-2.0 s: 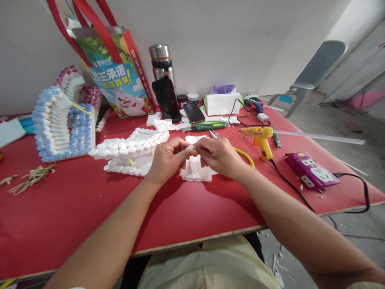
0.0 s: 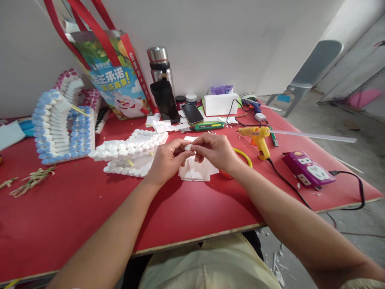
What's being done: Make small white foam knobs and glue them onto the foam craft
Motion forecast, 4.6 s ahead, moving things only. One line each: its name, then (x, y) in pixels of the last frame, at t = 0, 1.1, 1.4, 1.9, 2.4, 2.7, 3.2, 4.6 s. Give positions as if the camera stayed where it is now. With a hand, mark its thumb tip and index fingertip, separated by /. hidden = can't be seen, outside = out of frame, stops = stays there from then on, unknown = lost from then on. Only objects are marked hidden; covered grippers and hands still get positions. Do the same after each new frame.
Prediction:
yellow hot glue gun: (257, 137) (257, 137) (257, 137) (257, 137) (257, 134) (257, 124) (220, 144) (220, 147)
left hand: (196, 152)/(195, 146) (196, 154)/(198, 152) (194, 148)/(194, 151) (189, 146)/(192, 144) (193, 146)/(194, 146) (190, 143)/(189, 144) (192, 144)/(189, 145) (195, 146)/(192, 145)
right hand: (190, 147)/(192, 150) (189, 149)/(199, 150) (200, 130)/(204, 144) (228, 153)/(244, 167) (247, 144)/(259, 150) (242, 132)/(243, 137) (212, 148)/(218, 163) (210, 152)/(220, 166)

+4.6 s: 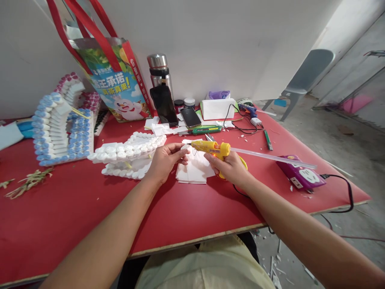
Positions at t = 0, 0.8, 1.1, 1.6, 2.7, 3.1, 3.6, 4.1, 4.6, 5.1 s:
small white foam knob: (185, 148) (186, 150) (186, 150) (186, 150) (185, 147) (187, 148) (188, 148) (189, 150) stops
yellow hot glue gun: (215, 151) (214, 153) (214, 152) (214, 153) (214, 154) (218, 151) (250, 138) (253, 142) stops
left hand: (193, 150)/(189, 148) (194, 150)/(189, 148) (195, 151)/(189, 148) (195, 152)/(189, 148) (189, 148)/(188, 149) (190, 149)/(189, 150) (190, 149)/(189, 149) (192, 152)/(191, 153) (194, 154)/(195, 153) (196, 155)/(197, 154)
right hand: (206, 155)/(217, 169) (204, 159)/(216, 168) (204, 158)/(216, 168) (205, 157)/(217, 169) (204, 159)/(209, 165) (208, 155)/(220, 166) (236, 141)/(238, 150) (243, 145)/(251, 155) (256, 170)/(258, 165) (202, 150)/(193, 147)

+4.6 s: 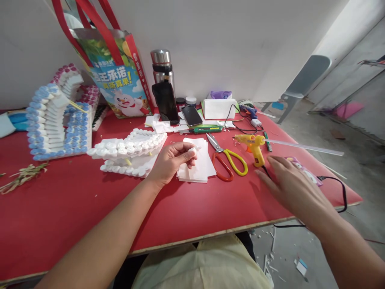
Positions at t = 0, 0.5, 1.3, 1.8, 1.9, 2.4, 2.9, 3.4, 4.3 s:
right hand: (257, 169)/(258, 165) (205, 149)/(196, 145) (204, 152)/(195, 147) (204, 153)/(195, 149) (204, 153)/(195, 149) (205, 154)/(194, 149) (205, 155)/(192, 147) (198, 160)/(188, 141) (203, 159)/(191, 151)

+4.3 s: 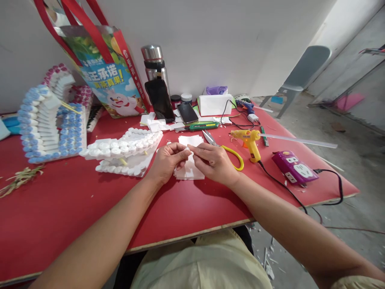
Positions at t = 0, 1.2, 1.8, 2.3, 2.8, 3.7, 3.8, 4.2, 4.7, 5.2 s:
left hand: (192, 151)/(187, 154) (194, 153)/(189, 154) (190, 150)/(185, 150) (191, 150)/(190, 149) (192, 150)/(189, 150) (194, 153)/(194, 145) (193, 152)/(194, 145) (195, 152)/(195, 146) stops
right hand: (197, 156)/(185, 149) (197, 159)/(187, 150) (197, 160)/(183, 150) (196, 147)/(195, 148) (201, 140)/(205, 149) (198, 142)/(197, 143) (197, 143)/(196, 145) (192, 149)/(193, 149) (193, 147)/(194, 150) (192, 150)/(193, 152)

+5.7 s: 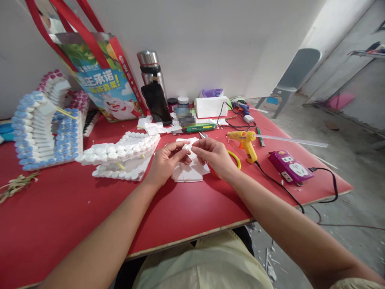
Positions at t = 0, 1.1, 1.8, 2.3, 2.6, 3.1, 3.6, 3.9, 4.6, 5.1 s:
yellow hot glue gun: (245, 140) (245, 140) (245, 140) (245, 139) (247, 132) (217, 150) (215, 151) stops
left hand: (189, 150)/(191, 143) (191, 153)/(195, 148) (187, 151)/(189, 148) (183, 150)/(182, 145) (182, 150)/(181, 144) (184, 151)/(183, 146) (185, 152)/(185, 147) (185, 152)/(185, 147) (185, 152)/(187, 147) (182, 150)/(183, 146)
right hand: (192, 148)/(194, 149) (193, 151)/(195, 157) (210, 154)/(216, 163) (237, 148)/(244, 151) (236, 139)/(236, 141) (210, 153)/(215, 170) (208, 155)/(214, 171) (208, 155)/(215, 172) (208, 156)/(217, 173) (207, 155)/(218, 174)

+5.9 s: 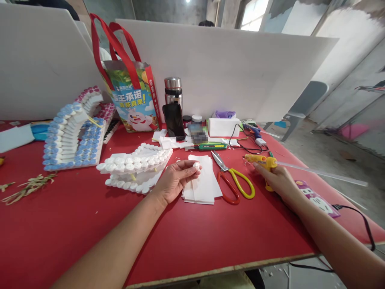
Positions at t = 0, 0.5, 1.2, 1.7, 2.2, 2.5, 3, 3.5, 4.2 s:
left hand: (198, 168)/(197, 164) (197, 167)/(196, 163) (196, 169)/(196, 163) (198, 170)/(197, 165) (200, 170)/(202, 168) (200, 171)/(202, 169) (200, 169)/(200, 172) (201, 169)/(199, 174) (203, 170)/(200, 166)
right hand: (253, 164)/(260, 176) (268, 185)/(273, 180) (205, 168)/(195, 158) (206, 170)/(195, 163) (210, 171)/(197, 168) (212, 172)/(197, 169) (213, 173)/(196, 168) (212, 175)/(195, 169) (212, 172)/(200, 164)

